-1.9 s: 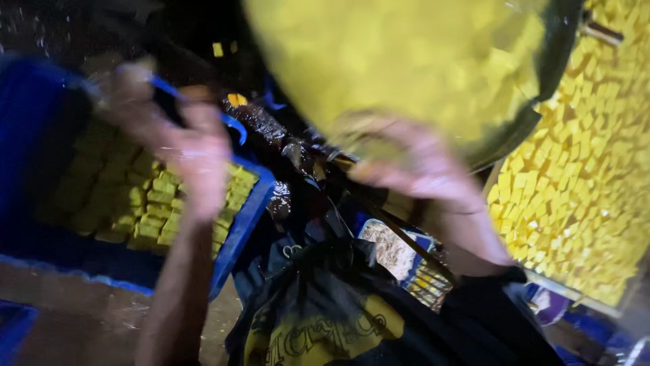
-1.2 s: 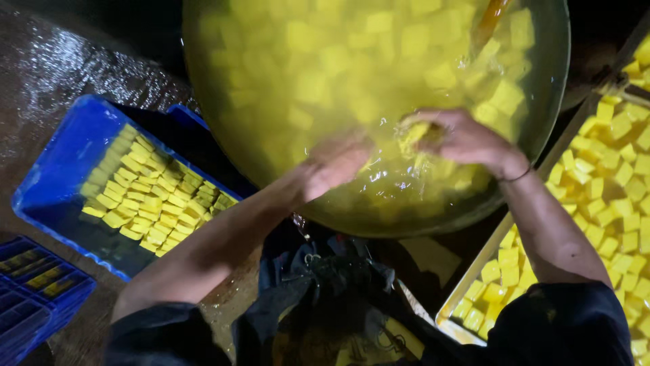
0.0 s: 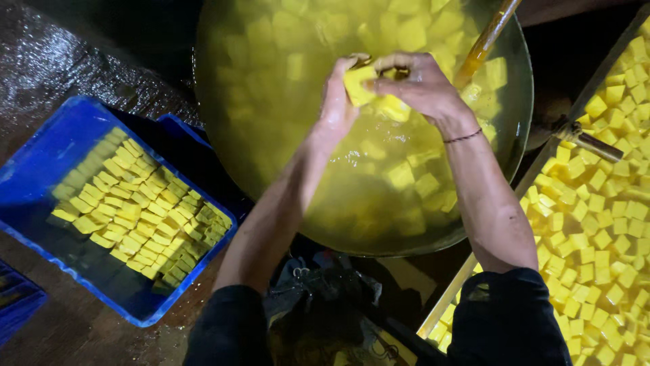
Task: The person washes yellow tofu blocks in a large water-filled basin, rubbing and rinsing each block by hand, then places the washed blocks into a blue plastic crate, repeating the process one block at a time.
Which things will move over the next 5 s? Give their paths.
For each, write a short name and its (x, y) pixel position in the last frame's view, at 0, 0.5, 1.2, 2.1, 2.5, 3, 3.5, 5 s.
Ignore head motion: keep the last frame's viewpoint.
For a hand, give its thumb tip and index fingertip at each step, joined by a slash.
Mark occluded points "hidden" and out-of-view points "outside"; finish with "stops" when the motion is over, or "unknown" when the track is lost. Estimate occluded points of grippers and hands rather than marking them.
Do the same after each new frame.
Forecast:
stack of yellow tofu blocks: (362, 84) (330, 54) (290, 69) (217, 140) (188, 166) hidden hidden hidden
left hand: (348, 57)/(363, 54) (305, 44)/(325, 37) (263, 56)/(273, 42) (194, 127)/(204, 106) (154, 145)/(188, 123) (144, 139)/(160, 148) (149, 140)/(133, 142) (401, 153)/(400, 137)
right hand: (375, 88)/(377, 72) (385, 88)/(386, 53) (375, 137)/(370, 128) (226, 144)/(220, 129) (158, 184)/(146, 151) (135, 144)/(144, 124) (202, 227)/(199, 201) (452, 125)/(458, 113)

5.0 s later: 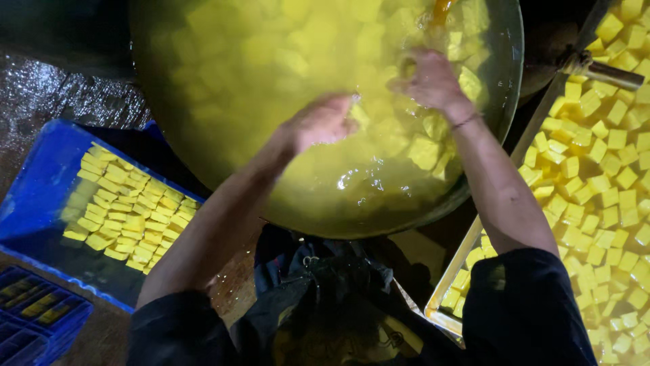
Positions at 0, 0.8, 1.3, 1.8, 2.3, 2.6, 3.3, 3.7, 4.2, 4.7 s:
stack of yellow tofu blocks: (359, 115) (377, 84) (331, 51) (272, 61) (149, 133) (146, 173) (27, 209) hidden hidden hidden
left hand: (350, 124)/(349, 106) (357, 55)/(377, 50) (301, 36)/(315, 22) (240, 53)/(254, 24) (108, 135)/(120, 110) (140, 163)/(153, 138) (75, 204)/(85, 202) (101, 207)/(89, 212) (150, 136)/(107, 117) (369, 191)/(375, 182)
right hand: (397, 85)/(404, 70) (387, 69)/(394, 35) (441, 101)/(437, 81) (407, 119)/(406, 108) (237, 146)/(229, 120) (119, 189)/(111, 168) outside/(17, 214) (31, 195)/(66, 162) (254, 231)/(246, 197) (424, 147)/(435, 127)

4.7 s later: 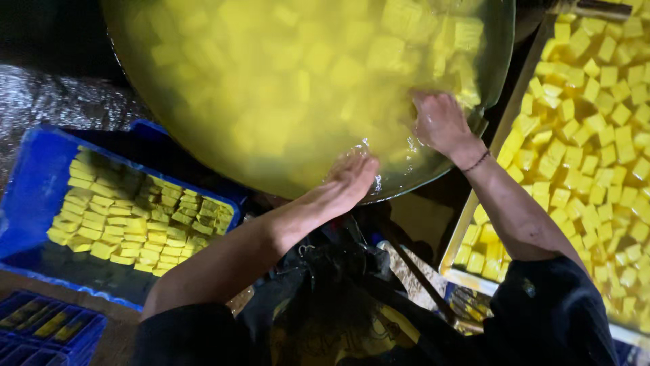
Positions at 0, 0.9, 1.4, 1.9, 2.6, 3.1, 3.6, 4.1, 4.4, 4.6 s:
stack of yellow tofu blocks: hidden hidden (377, 37) (354, 16) (288, 10) (131, 129) (183, 197) (224, 201) (232, 195) hidden
left hand: (364, 171)/(368, 161) (350, 73)/(362, 59) (357, 8)/outside (319, 3)/outside outside (100, 145)/(99, 102) (165, 190)/(170, 160) (197, 200)/(222, 195) (218, 205)/(224, 194) (204, 184)/(194, 183)
right hand: (413, 119)/(421, 98) (392, 22)/(403, 6) (393, 28)/(392, 10) (416, 32)/outside (388, 60)/(380, 50) (269, 94)/(254, 80) (178, 215)/(149, 179) (219, 216)/(214, 187) (229, 236)/(231, 207) (249, 226)/(235, 197)

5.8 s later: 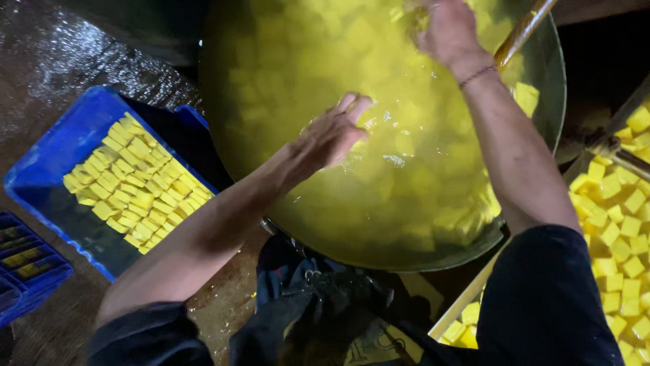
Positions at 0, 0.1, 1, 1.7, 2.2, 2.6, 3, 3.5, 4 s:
stack of yellow tofu blocks: hidden hidden (368, 73) (308, 44) (148, 136) (188, 223) (148, 263) (184, 257) hidden
left hand: (354, 137)/(362, 136) (350, 129)/(359, 125) (354, 46)/(370, 37) (279, 36)/(302, 19) (135, 138)/(153, 109) (201, 194)/(222, 177) (113, 253)/(145, 228) (207, 253)/(201, 233) (325, 194)/(341, 177)
right hand: (413, 36)/(414, 8) (412, 30)/outside (386, 61)/(392, 44) outside (322, 68)/(309, 40) (186, 241)/(176, 190) (155, 261)/(169, 245) (176, 274)/(185, 242) (415, 183)/(430, 148)

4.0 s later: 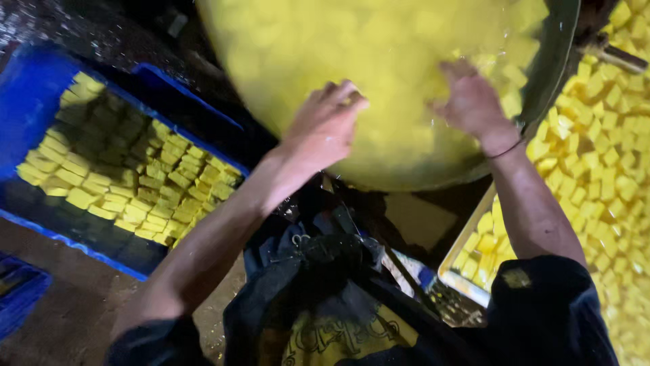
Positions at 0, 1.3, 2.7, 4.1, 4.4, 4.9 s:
stack of yellow tofu blocks: hidden outside (154, 29) (226, 176) hidden hidden
left hand: (341, 129)/(357, 107) outside (112, 39)/outside (194, 169)/(215, 163) (196, 148)/(182, 149) (372, 130)/(372, 114)
right hand: (423, 106)/(435, 67) outside outside (209, 186)/(204, 156) (256, 195)/(240, 163) (434, 117)/(422, 102)

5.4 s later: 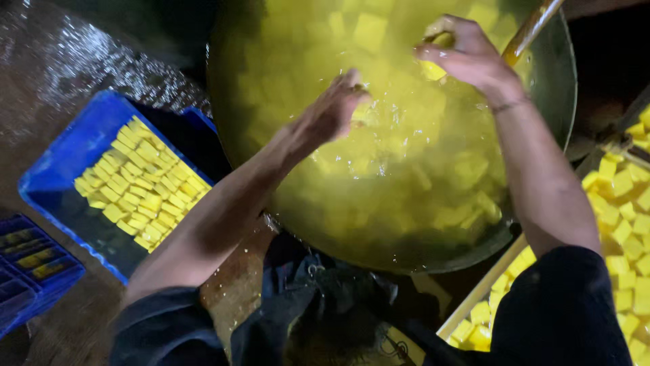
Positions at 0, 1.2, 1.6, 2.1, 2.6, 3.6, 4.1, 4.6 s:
stack of yellow tofu blocks: hidden (369, 71) (347, 66) (254, 60) (197, 97) (212, 207) (189, 249) hidden
left hand: (355, 118)/(365, 101) (350, 46)/(370, 39) (318, 49)/(342, 38) (224, 57)/(235, 29) (152, 92)/(165, 66) (182, 194)/(209, 171) (128, 230)/(142, 216) (204, 218)/(196, 223)
right hand: (416, 60)/(421, 50) (384, 74)/(386, 54) (373, 81)/(372, 64) (369, 106)/(367, 93) (296, 91)/(283, 72) (191, 232)/(178, 197) (162, 255)/(177, 231) (246, 253)/(250, 214)

